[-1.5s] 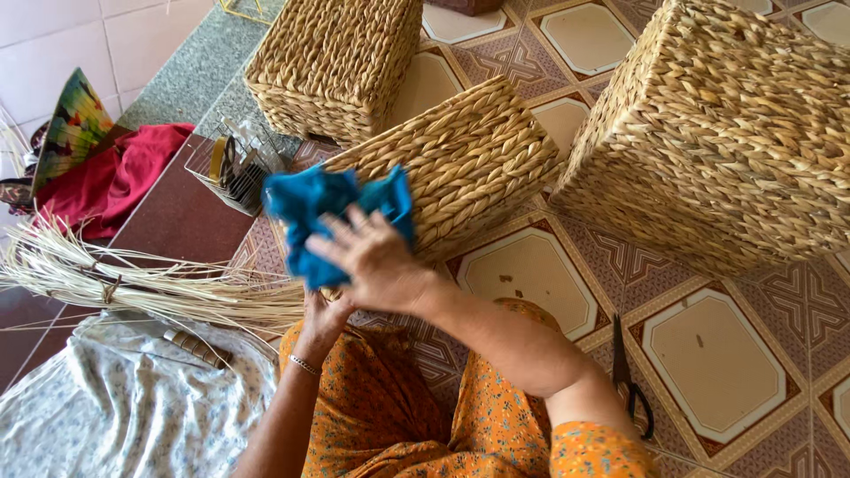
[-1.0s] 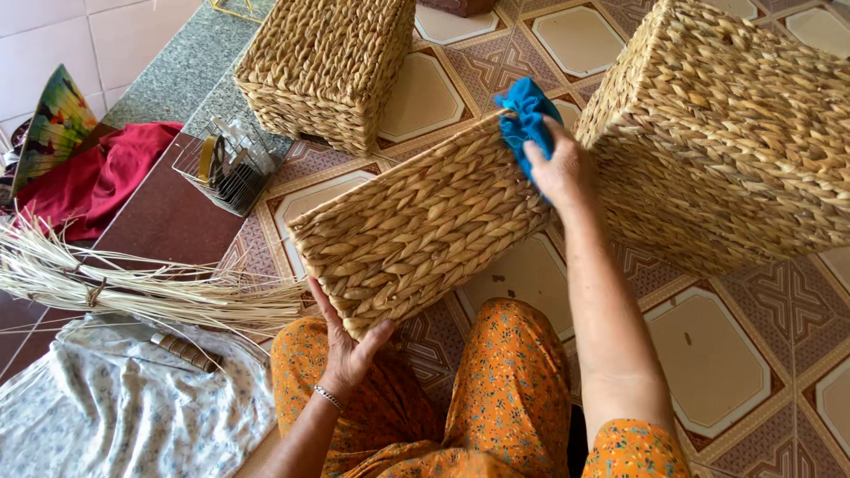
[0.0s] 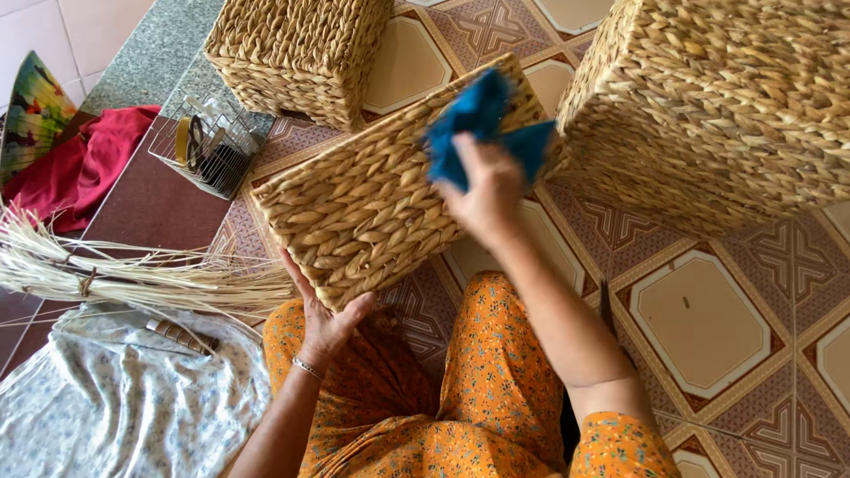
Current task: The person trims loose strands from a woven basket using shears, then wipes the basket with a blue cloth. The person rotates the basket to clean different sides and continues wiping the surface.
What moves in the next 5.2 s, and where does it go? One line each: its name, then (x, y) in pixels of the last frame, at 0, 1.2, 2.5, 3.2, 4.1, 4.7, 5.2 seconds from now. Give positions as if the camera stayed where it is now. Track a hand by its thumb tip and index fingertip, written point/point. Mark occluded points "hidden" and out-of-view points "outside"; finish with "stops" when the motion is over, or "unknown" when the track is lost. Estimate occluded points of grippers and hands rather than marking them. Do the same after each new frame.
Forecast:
rectangular woven basket with handle cutouts: (405, 186) (397, 144) (414, 200) (427, 188) (418, 196) (421, 181) (411, 197)
blue cloth: (483, 127) (308, 214) (537, 97) (384, 183) (418, 175) (298, 254) (538, 92)
left hand: (366, 298)/(279, 251) (339, 259)/(266, 216) (387, 311)/(324, 280) (387, 317)/(330, 286) (382, 316)/(321, 284) (380, 311)/(322, 278) (385, 311)/(316, 278)
right hand: (439, 181)/(454, 144) (355, 235)/(335, 229) (524, 96)/(542, 74) (394, 210)/(376, 200) (431, 189)/(421, 175) (304, 325)/(292, 275) (517, 116)/(537, 94)

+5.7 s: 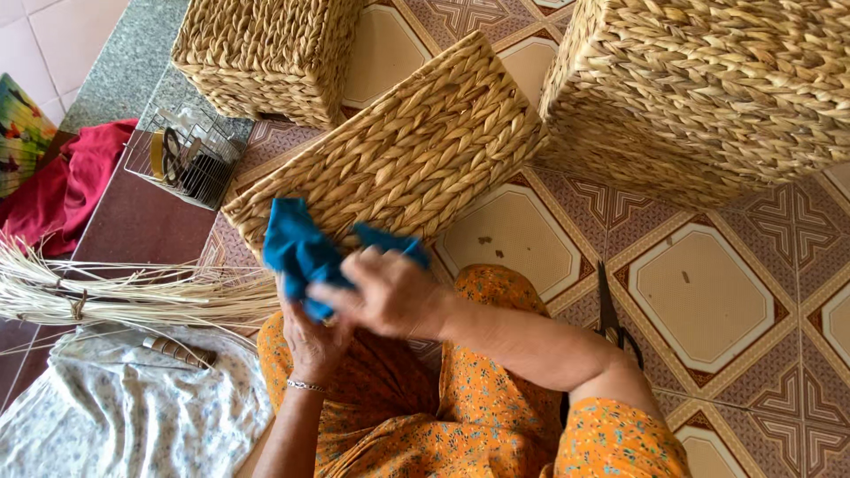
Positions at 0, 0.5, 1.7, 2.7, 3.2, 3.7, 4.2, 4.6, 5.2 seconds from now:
rectangular woven basket with handle cutouts: (388, 159) (350, 159) (382, 196) (374, 190) (395, 188) (382, 178) (375, 177) stops
blue cloth: (312, 252) (465, 105) (465, 87) (442, 109) (378, 154) (375, 165) (470, 88) (456, 91) (501, 110)
left hand: (356, 307)/(284, 275) (334, 269)/(243, 233) (371, 308)/(299, 287) (363, 307)/(289, 288) (367, 310)/(301, 287) (358, 308)/(287, 283) (348, 308)/(281, 269) (278, 262)/(285, 254) (292, 270)/(298, 255)
right hand: (336, 307)/(321, 278) (428, 145)/(435, 129) (429, 135)/(449, 91) (407, 134)/(409, 128) (372, 191)/(370, 174) (345, 213)/(347, 195) (446, 124)/(447, 109) (454, 119)/(461, 94) (502, 110)/(511, 88)

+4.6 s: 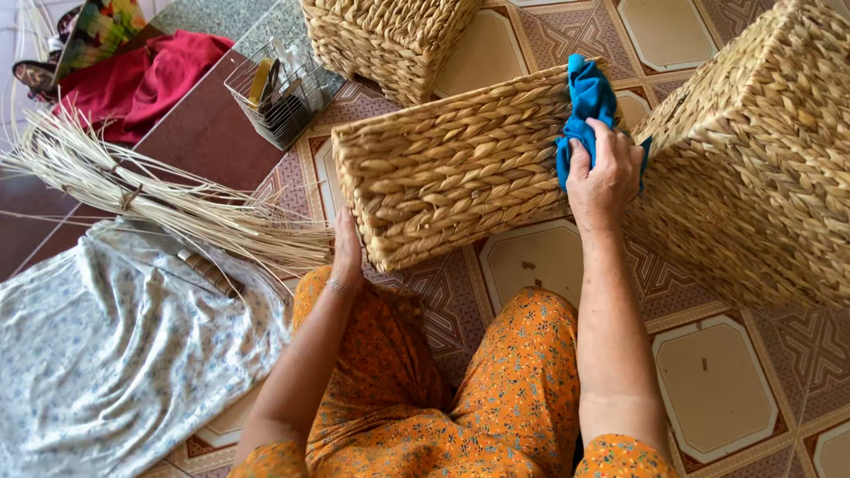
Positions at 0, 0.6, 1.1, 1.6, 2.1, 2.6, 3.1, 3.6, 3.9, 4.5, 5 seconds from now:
rectangular woven basket with handle cutouts: (467, 166) (477, 172) (512, 187) (581, 221) (604, 213) (593, 203) (613, 197) (579, 203) (623, 187) (600, 197) (598, 185)
blue cloth: (590, 114) (629, 147) (682, 175) (783, 281) (622, 263) (748, 220) (605, 227) (732, 211) (586, 265) (657, 266) (759, 201)
left hand: (340, 211)/(344, 207) (360, 223)/(367, 211) (434, 267)/(382, 211) (482, 246)/(456, 192) (514, 180)/(489, 181) (531, 191)/(501, 194) (516, 177)/(493, 192) (528, 175)/(495, 190) (535, 177)/(503, 191) (542, 191)/(507, 194) (544, 189)/(510, 194)
right hand: (576, 139)/(594, 119) (631, 147)/(646, 130) (651, 173)/(650, 159) (787, 297)/(811, 275) (560, 281)/(592, 259) (742, 213)/(785, 193) (529, 272)/(575, 234) (674, 226)/(714, 204) (525, 300)/(557, 277) (597, 275)/(633, 257) (736, 216)/(773, 198)

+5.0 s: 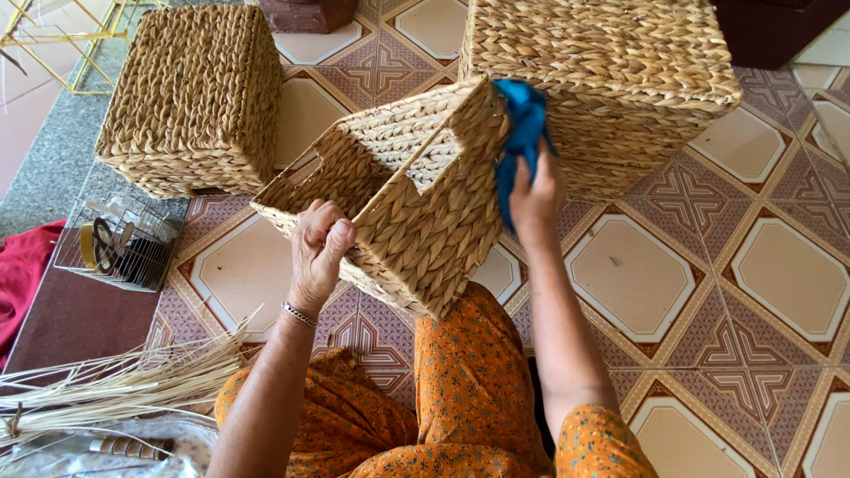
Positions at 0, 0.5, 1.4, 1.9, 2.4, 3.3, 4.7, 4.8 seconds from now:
rectangular woven basket with handle cutouts: (396, 193) (403, 176) (397, 191) (407, 178) (398, 189) (406, 188) stops
blue cloth: (521, 139) (403, 228) (517, 156) (438, 233) (498, 137) (474, 209) (466, 206) (448, 244)
left hand: (353, 219)/(341, 235) (341, 218)/(341, 231) (367, 233)/(346, 235) (351, 223)/(338, 237) (359, 222)/(339, 236) stops
right hand: (514, 158)/(527, 133) (372, 288)/(352, 253) (510, 188)/(517, 162) (412, 274)/(416, 247) (483, 177)/(499, 146) (457, 244)/(466, 213) (455, 243)/(469, 203) (439, 270)/(444, 239)

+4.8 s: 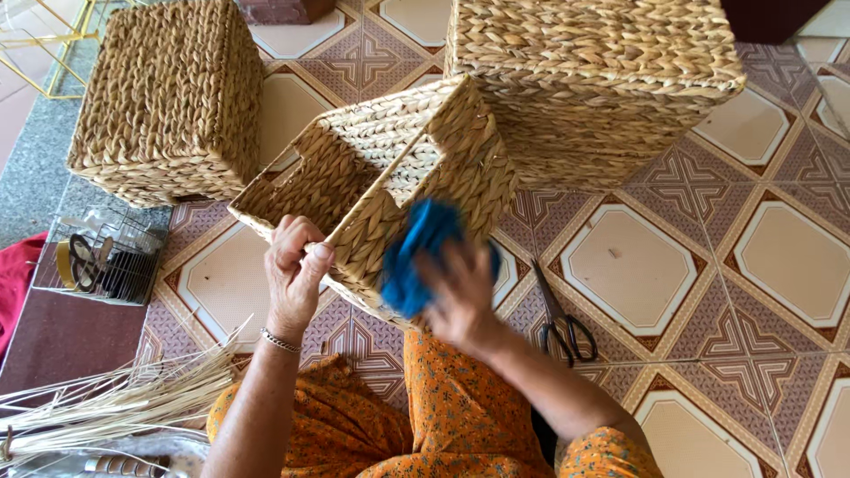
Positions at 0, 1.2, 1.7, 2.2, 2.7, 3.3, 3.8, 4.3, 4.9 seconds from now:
rectangular woven basket with handle cutouts: (379, 197) (376, 204) (370, 197) (376, 192) (367, 198) (372, 197) (370, 195) (366, 204) (356, 196)
blue cloth: (428, 255) (458, 176) (461, 156) (411, 257) (489, 112) (438, 182) (384, 245) (485, 90) (375, 249)
right hand: (421, 281)/(423, 250) (452, 223)/(467, 172) (470, 181)/(472, 152) (399, 315)/(409, 265) (475, 141)/(493, 109) (443, 206)/(437, 187) (387, 272)/(374, 253) (472, 112)/(486, 87) (371, 308)/(367, 274)

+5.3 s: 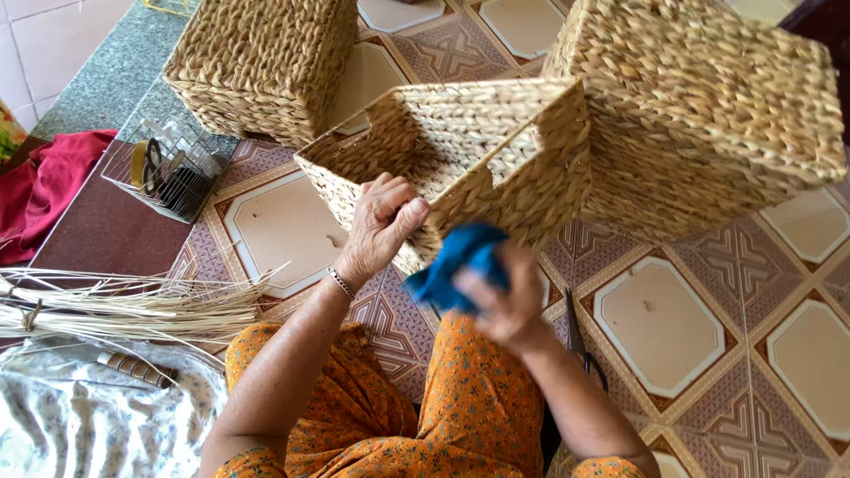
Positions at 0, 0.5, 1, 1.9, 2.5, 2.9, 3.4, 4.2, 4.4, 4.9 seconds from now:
rectangular woven basket with handle cutouts: (452, 166) (453, 176) (465, 171) (475, 167) (447, 173) (459, 172) (449, 180) (395, 214) (387, 199) (388, 199)
blue cloth: (458, 266) (548, 197) (553, 169) (596, 114) (498, 222) (548, 194) (553, 190) (561, 159) (505, 139) (479, 143)
left hand: (426, 205)/(412, 216) (428, 210)/(407, 211) (433, 214)/(412, 219) (439, 210)/(418, 216) (448, 212)/(422, 210) (330, 156)/(322, 139) (308, 179)/(304, 187) (300, 271)/(253, 248) (308, 262)/(267, 246) (281, 192)/(284, 192)
right hand: (476, 274)/(477, 247) (537, 214)/(559, 191) (563, 171)/(581, 150) (576, 146)/(605, 121) (488, 244)/(502, 211) (534, 204)/(550, 176) (546, 200)/(562, 164) (550, 153)/(569, 133) (499, 158)/(518, 129) (456, 158)/(474, 128)

